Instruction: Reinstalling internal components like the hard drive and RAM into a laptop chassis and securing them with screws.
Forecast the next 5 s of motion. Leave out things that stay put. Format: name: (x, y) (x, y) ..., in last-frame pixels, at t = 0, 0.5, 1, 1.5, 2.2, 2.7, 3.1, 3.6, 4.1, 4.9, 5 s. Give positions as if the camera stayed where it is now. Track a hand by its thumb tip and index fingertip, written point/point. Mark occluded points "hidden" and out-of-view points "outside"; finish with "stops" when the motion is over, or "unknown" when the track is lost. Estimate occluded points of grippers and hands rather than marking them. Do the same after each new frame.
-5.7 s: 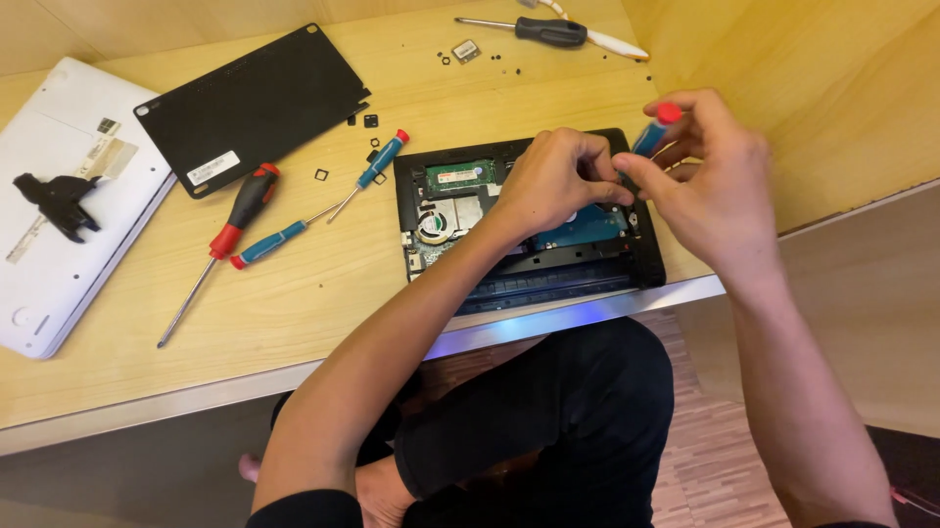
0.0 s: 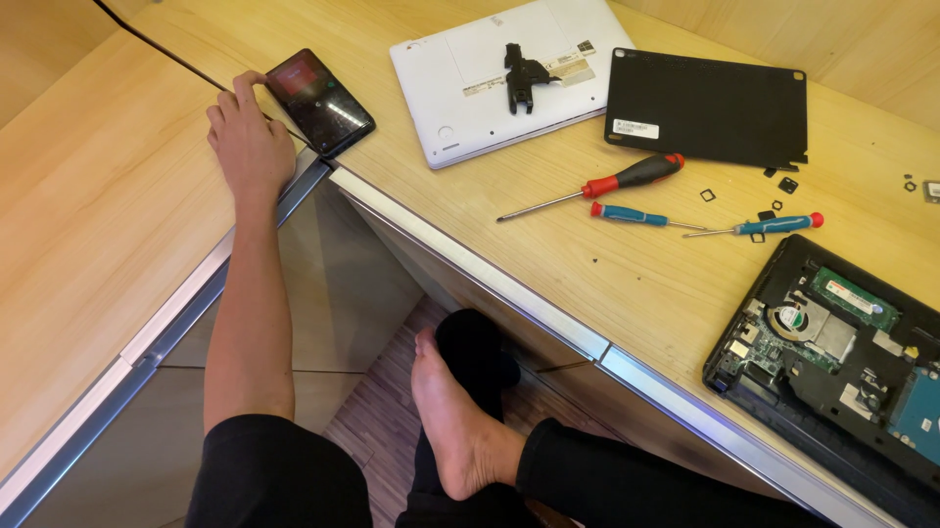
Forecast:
left hand: (261, 134)/(264, 86) (262, 139)/(301, 114) (247, 142)/(263, 91) (682, 162)/(712, 158) (612, 227)/(626, 228) (585, 256)/(597, 260) (653, 274)/(644, 276) (926, 410)/(915, 399) outside outside outside

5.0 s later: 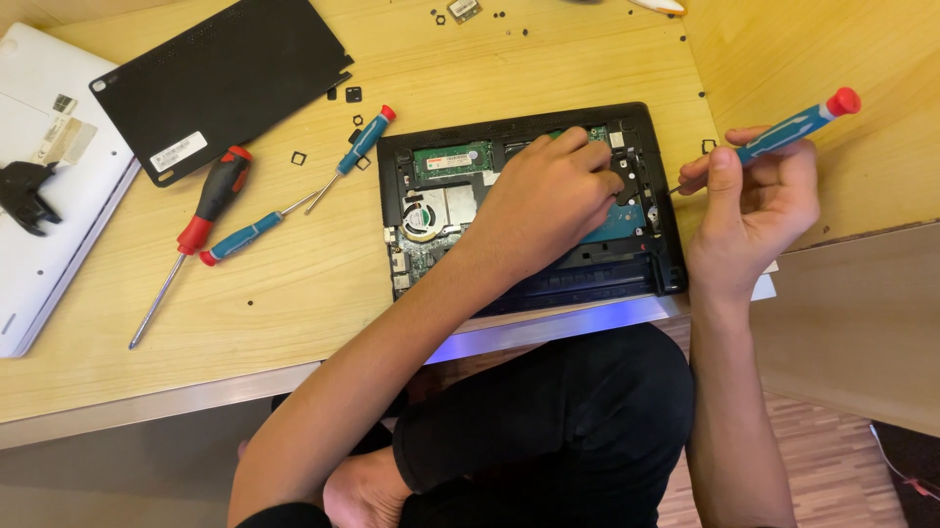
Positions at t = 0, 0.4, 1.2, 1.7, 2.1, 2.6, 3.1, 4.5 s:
small teal precision screwdriver with red cap: (767, 144) (768, 144) (506, 101) (517, 104) stops
small teal precision screwdriver with red cap: (264, 224) (264, 224) (264, 224) (241, 241) (721, 30) (708, 142) (717, 141) (728, 138)
left hand: (611, 196)/(598, 199) (593, 199)/(591, 207) (619, 241)/(601, 215) (601, 211)/(598, 214) (608, 229)/(598, 202) (616, 226)/(608, 198) (618, 226)/(609, 191) (601, 196)/(618, 178)
right hand: (731, 141)/(737, 141) (734, 144)/(739, 142) (511, 107)/(501, 86) (263, 219)/(261, 230) (698, 38)/outside (693, 141)/(723, 121) (706, 140)/(731, 130) (725, 140)/(741, 124)

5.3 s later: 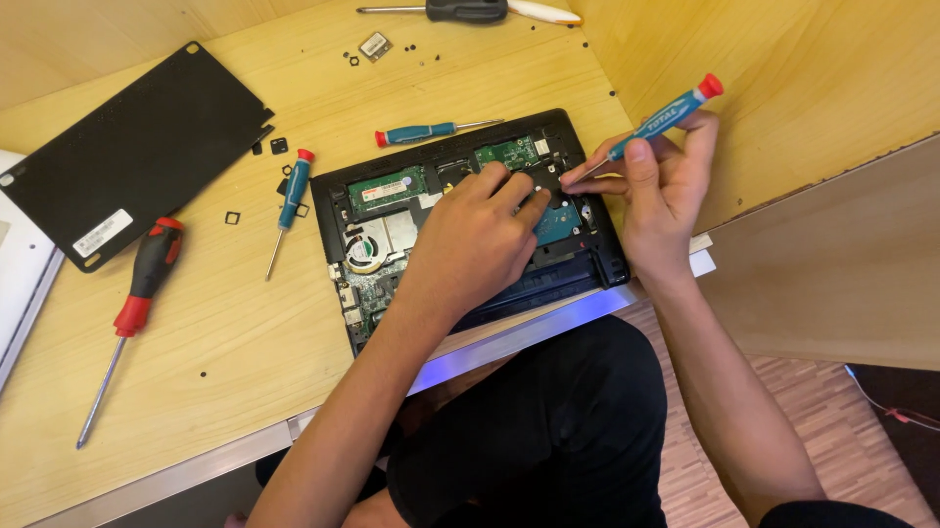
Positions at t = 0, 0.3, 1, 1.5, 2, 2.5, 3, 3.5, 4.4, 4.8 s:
small teal precision screwdriver with red cap: (640, 138) (622, 144) (614, 143) (616, 142) (592, 142) (620, 145) (620, 152) (619, 149) (635, 158) (656, 149)
left hand: (528, 225)/(540, 191) (519, 219)/(539, 197) (518, 215)/(542, 194) (522, 216)/(546, 189) (522, 226)/(539, 208) (525, 225)/(543, 201) (524, 226)/(542, 204) (524, 225)/(542, 202) (539, 214)/(543, 200) (559, 212)/(561, 200)
right hand: (632, 139)/(652, 127) (612, 143)/(635, 125) (603, 147)/(627, 130) (596, 144)/(623, 131) (576, 162)/(573, 147) (599, 154)/(597, 147) (602, 158)/(599, 148) (603, 157)/(599, 148) (624, 165)/(616, 155) (652, 151)/(641, 142)

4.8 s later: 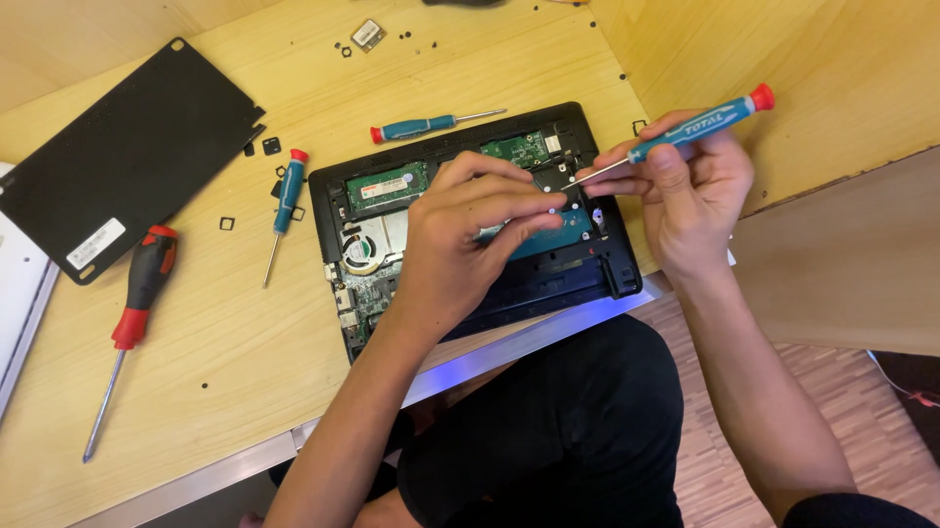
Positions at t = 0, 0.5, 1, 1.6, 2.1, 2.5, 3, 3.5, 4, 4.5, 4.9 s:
small teal precision screwdriver with red cap: (668, 142) (680, 145) (655, 136) (555, 126) (596, 141) (618, 145) (612, 171) (574, 196) (593, 202) (585, 212) (593, 221)
left hand: (562, 218)/(563, 205) (561, 220)/(566, 202) (515, 125)/(529, 150) (498, 125)/(525, 140) (472, 118)/(499, 96) (511, 153)/(515, 135) (508, 165)/(509, 136) (508, 165)/(507, 136) (507, 167)/(506, 141) (508, 166)/(502, 131) (506, 167)/(503, 133)
right hand: (664, 146)/(652, 135) (674, 143)/(661, 135) (575, 144)/(584, 120) (497, 132)/(515, 129) (558, 157)/(561, 159) (583, 161)/(585, 162) (565, 179)/(571, 175) (581, 204)/(566, 196) (604, 200)/(562, 196) (598, 208)/(561, 197) (571, 215)/(558, 203)

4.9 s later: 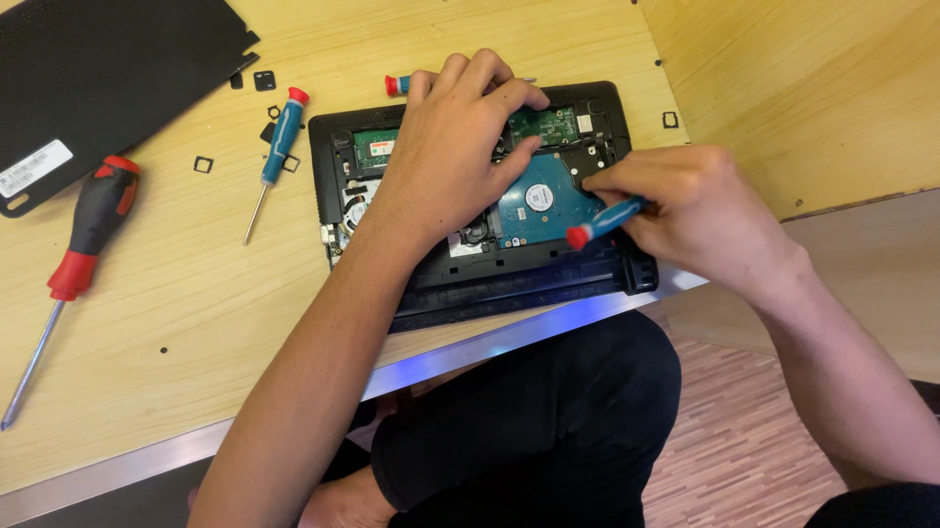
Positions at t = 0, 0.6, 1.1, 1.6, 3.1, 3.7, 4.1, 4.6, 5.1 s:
small teal precision screwdriver with red cap: (402, 85) (402, 85) (402, 85) (402, 85) (402, 85) (402, 85) (402, 85) (402, 85) (423, 78)
small teal precision screwdriver with red cap: (624, 211) (655, 180) (722, 161) (698, 162) (679, 180) (654, 159) (661, 125) (614, 81) hidden
left hand: (538, 142)/(539, 104) (552, 187)/(582, 179) (579, 200)/(558, 189) (573, 200)/(561, 187) (563, 194)/(559, 190) (558, 192)/(559, 192) (559, 195)/(563, 188) (556, 195)/(563, 184) (551, 202)/(576, 175)
right hand: (601, 203)/(590, 188) (601, 190)/(595, 183) (670, 166)/(646, 188) (646, 172)/(629, 187) (617, 205)/(610, 207) (593, 200)/(620, 206) (631, 172)/(673, 205) (654, 125)/(644, 132) (441, 104)/(445, 70)

